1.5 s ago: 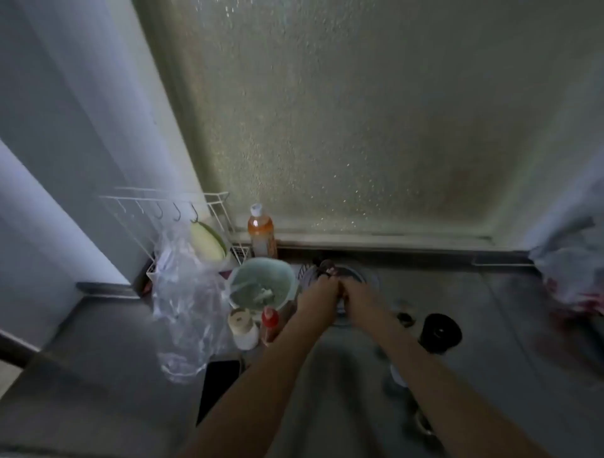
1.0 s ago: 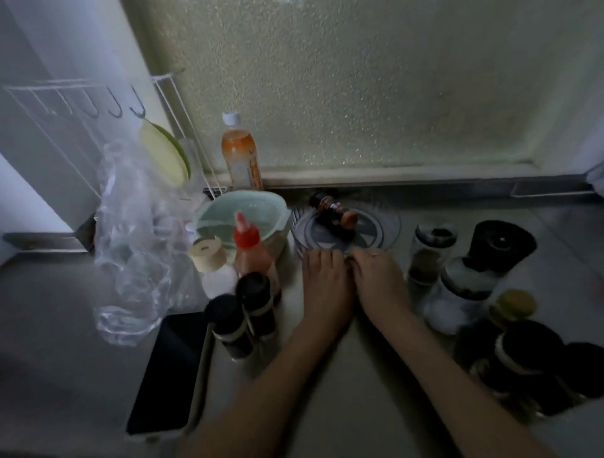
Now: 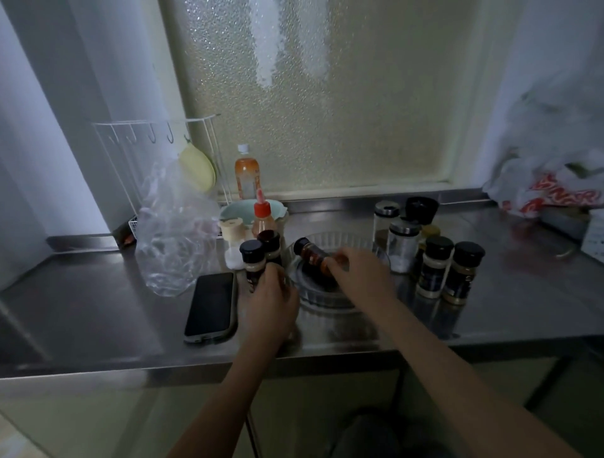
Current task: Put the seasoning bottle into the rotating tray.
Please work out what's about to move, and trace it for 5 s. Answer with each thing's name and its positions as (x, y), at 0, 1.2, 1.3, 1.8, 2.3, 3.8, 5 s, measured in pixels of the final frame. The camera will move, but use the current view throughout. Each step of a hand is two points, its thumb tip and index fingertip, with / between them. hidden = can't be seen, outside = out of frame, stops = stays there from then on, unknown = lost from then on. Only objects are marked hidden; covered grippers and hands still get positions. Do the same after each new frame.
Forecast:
black-capped orange spice jar: (314, 255) (283, 227) stops
steel-lidded glass jar of white seasoning: (402, 246) (392, 246) (392, 246) (330, 225) (310, 219) stops
left hand: (291, 285)/(285, 282) (300, 271)/(284, 261) (307, 274)/(291, 261) (304, 277)/(300, 264) (319, 288)/(314, 284) (332, 299)/(316, 290) (320, 290)/(306, 286)
right hand: (325, 255)/(334, 259) (385, 230)/(410, 205) (382, 232)/(407, 206) (326, 218)/(344, 196) (360, 209)/(373, 195) (386, 214)/(398, 191) (355, 211)/(355, 201)

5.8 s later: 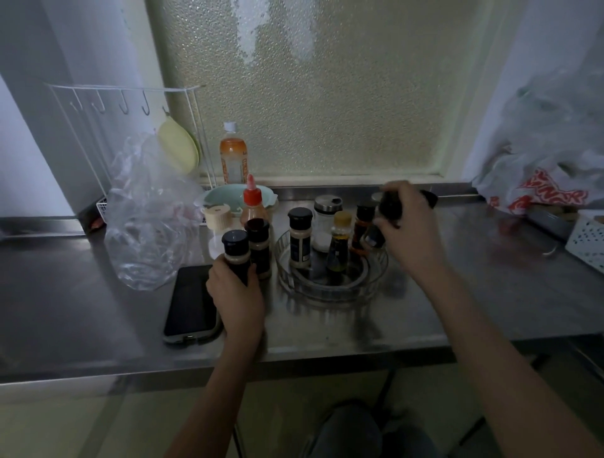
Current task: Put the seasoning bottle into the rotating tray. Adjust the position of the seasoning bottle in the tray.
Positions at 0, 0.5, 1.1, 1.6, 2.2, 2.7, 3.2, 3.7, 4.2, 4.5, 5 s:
black-capped brown spice jar: (382, 222) (363, 238) stops
black-topped glass salt grinder: (425, 201) (411, 222) (407, 229) (389, 236) (342, 195) stops
steel-lidded glass jar of brown seasoning: (380, 207) (380, 207) (380, 207) (380, 207) (380, 207) (379, 207) (390, 212) (375, 211) (371, 233) (362, 252) (362, 252)
black-capped pale spice jar: (238, 257) (238, 258) (238, 261) (238, 261) (238, 261) (238, 261) (238, 261) (238, 261) (238, 261) (206, 260) (222, 262)
left hand: (249, 268)/(233, 261) (250, 270)/(219, 253) (320, 292)/(306, 285) (323, 292)/(306, 286) (303, 270)/(291, 266) (302, 267)/(293, 254) (295, 272)/(293, 274) (297, 271)/(279, 246) (279, 267)/(278, 254) (244, 258)/(206, 248) (246, 244)/(195, 239)
right hand: (378, 218)/(383, 191) (411, 203)/(424, 179) (403, 212)/(410, 206) (391, 216)/(406, 221) (402, 195)/(390, 189) (371, 213)/(379, 201) (381, 211)/(400, 188) (365, 211)/(388, 183) (372, 236)/(379, 209) (391, 268)/(383, 266) (384, 303)/(362, 284)

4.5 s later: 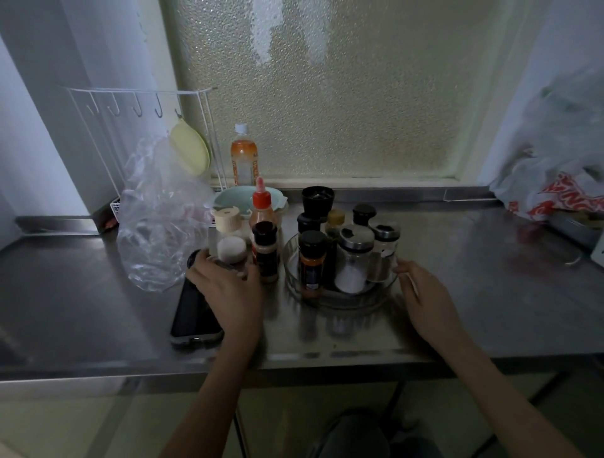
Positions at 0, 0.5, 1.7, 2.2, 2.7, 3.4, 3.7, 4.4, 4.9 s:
black-capped pale spice jar: (213, 263) (229, 265) (333, 260) (338, 257) stops
black-capped beige spice jar: (265, 251) (265, 251) (265, 251) (263, 245) (306, 246) (302, 238) stops
cream-capped salt shaker: (229, 234) (229, 234) (229, 234) (229, 234) (229, 234) (229, 228) (232, 226) (316, 248) (317, 253)
left hand: (251, 262)/(214, 251) (254, 247)/(203, 241) (335, 279)/(303, 223) (277, 259)/(260, 254) (312, 267)/(302, 248) (237, 239)/(211, 227) (242, 235)/(227, 234) (328, 259)/(315, 243) (318, 270)/(294, 244)
right hand: (402, 275)/(394, 273) (394, 312)/(371, 292) (387, 318)/(360, 294) (394, 320)/(365, 293) (393, 320)/(364, 293) (391, 319)/(364, 292) (390, 317)/(362, 292) (375, 321)/(349, 294) (394, 308)/(372, 278)

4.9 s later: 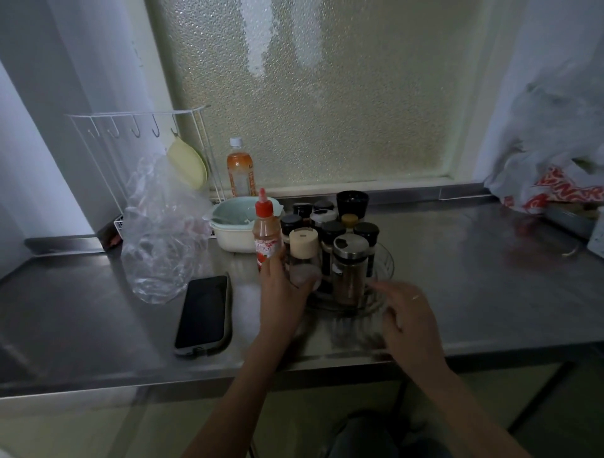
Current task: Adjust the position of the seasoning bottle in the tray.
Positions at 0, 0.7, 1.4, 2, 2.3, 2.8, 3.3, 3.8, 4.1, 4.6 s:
steel-lidded glass jar of white seasoning: (324, 217) (324, 217) (324, 217) (324, 217) (324, 217) (324, 217) (324, 217) (324, 217) (324, 217) (352, 200)
cream-capped salt shaker: (305, 257) (315, 211) (315, 211) (315, 211) (315, 211) (315, 211) (356, 207) (358, 168) (322, 163) (274, 239)
red-capped sauce squeeze bottle: (267, 232) (248, 222) (338, 239) (324, 258) (295, 235) stops
left hand: (314, 274)/(290, 250) (267, 222)/(248, 218) (356, 256)/(334, 232) (326, 287)/(303, 267) (307, 285)/(299, 278) (301, 280)/(295, 265) (329, 197)/(336, 193) (367, 189)/(346, 176) (338, 174)/(313, 167) (294, 243)/(270, 232)
right hand: (388, 307)/(367, 279) (383, 310)/(365, 284) (362, 323)/(343, 290) (384, 311)/(377, 278) (365, 320)/(350, 297) (331, 315)/(312, 284) (359, 212)/(347, 191) (350, 173)/(349, 141) (366, 211)/(358, 193) (352, 231)/(347, 211)

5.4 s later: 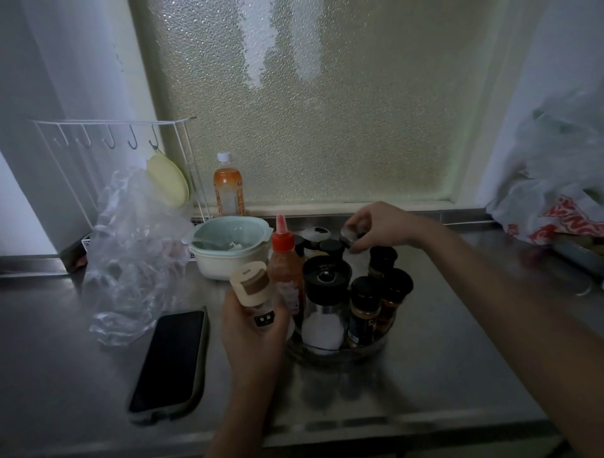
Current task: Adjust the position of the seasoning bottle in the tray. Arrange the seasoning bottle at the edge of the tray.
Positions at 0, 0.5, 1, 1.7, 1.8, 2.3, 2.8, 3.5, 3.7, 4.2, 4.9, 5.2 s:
black-capped pale spice jar: (297, 246) (298, 242) (312, 197) (349, 274) stops
black-topped glass salt grinder: (325, 304) (325, 304) (325, 304) (325, 304) (325, 304) (325, 304) (325, 304) (325, 304) (347, 313) (318, 321) (281, 331) (283, 334)
black-capped beige spice jar: (381, 261) (381, 261) (381, 261) (381, 261) (381, 261) (381, 261) (381, 261) (381, 261) (381, 261) (381, 261) (382, 254) (371, 220)
cream-capped salt shaker: (260, 298) (256, 297) (249, 296) (249, 297) (241, 298) (252, 234) (292, 248) (281, 264) stops
red-capped sauce squeeze bottle: (286, 269) (286, 269) (286, 269) (286, 269) (286, 269) (290, 295) (292, 295) (289, 259) stops
left hand: (283, 296)/(259, 287) (279, 294)/(259, 282) (274, 291)/(255, 282) (273, 292)/(254, 285) (266, 289)/(245, 279) (271, 235)/(258, 223) (302, 261)/(298, 254) (279, 286)/(271, 263) (319, 320)/(307, 292) (351, 336)/(318, 300) (312, 331)/(295, 314) (314, 336)/(293, 318)
right hand: (347, 252)/(346, 229) (298, 252)/(276, 229) (317, 180)/(322, 174) (322, 227)/(316, 208) (288, 234)/(289, 208) (278, 279)/(285, 258) (285, 275)/(293, 245) (351, 265)/(355, 237) (325, 306)/(336, 256) (413, 239)/(407, 221) (379, 265)/(366, 246) (367, 208)/(371, 175)

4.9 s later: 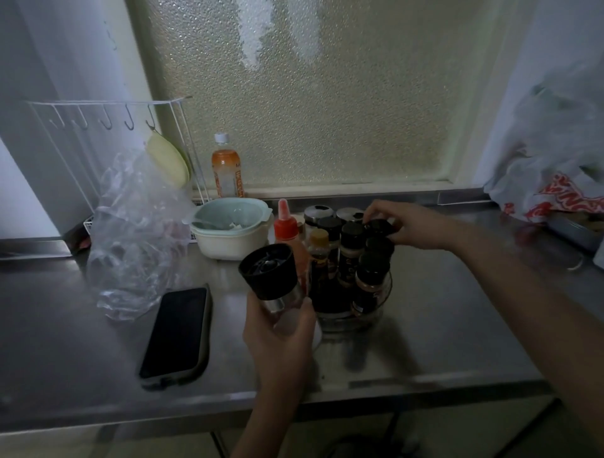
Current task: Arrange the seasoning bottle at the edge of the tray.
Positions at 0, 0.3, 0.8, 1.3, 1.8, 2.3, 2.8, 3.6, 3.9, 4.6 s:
yellow-capped dark bottle: (319, 257) (319, 257) (319, 257) (319, 257) (319, 257) (319, 257) (319, 257) (307, 245) (306, 241) (401, 276)
black-capped brown spice jar: (368, 283) (368, 283) (368, 283) (368, 283) (368, 283) (368, 283) (368, 283) (368, 283) (368, 283) (348, 271)
black-topped glass salt grinder: (280, 293) (282, 293) (286, 291) (353, 293) (412, 209) (383, 219) (375, 227) hidden hidden (373, 231)
black-capped beige spice jar: (378, 229) (366, 191) (329, 279) (321, 280) stops
red-capped sauce squeeze bottle: (288, 234) (288, 234) (288, 234) (288, 234) (287, 264) stops
left hand: (310, 300)/(294, 284) (312, 304)/(292, 288) (318, 304)/(296, 285) (313, 309)/(317, 294) (301, 299)/(274, 288) (300, 298)/(275, 283) (299, 299)/(276, 282) (325, 297)/(305, 294) (367, 325)/(342, 320) (357, 297)/(346, 301)
right hand: (376, 241)/(364, 223) (363, 180)/(367, 148) (320, 265)/(308, 230) (332, 306)/(347, 232) (397, 206)/(427, 158) (368, 230)/(386, 186) (363, 243)/(369, 215) (302, 240)/(308, 221) (302, 234)/(306, 221) (401, 240)/(412, 233)

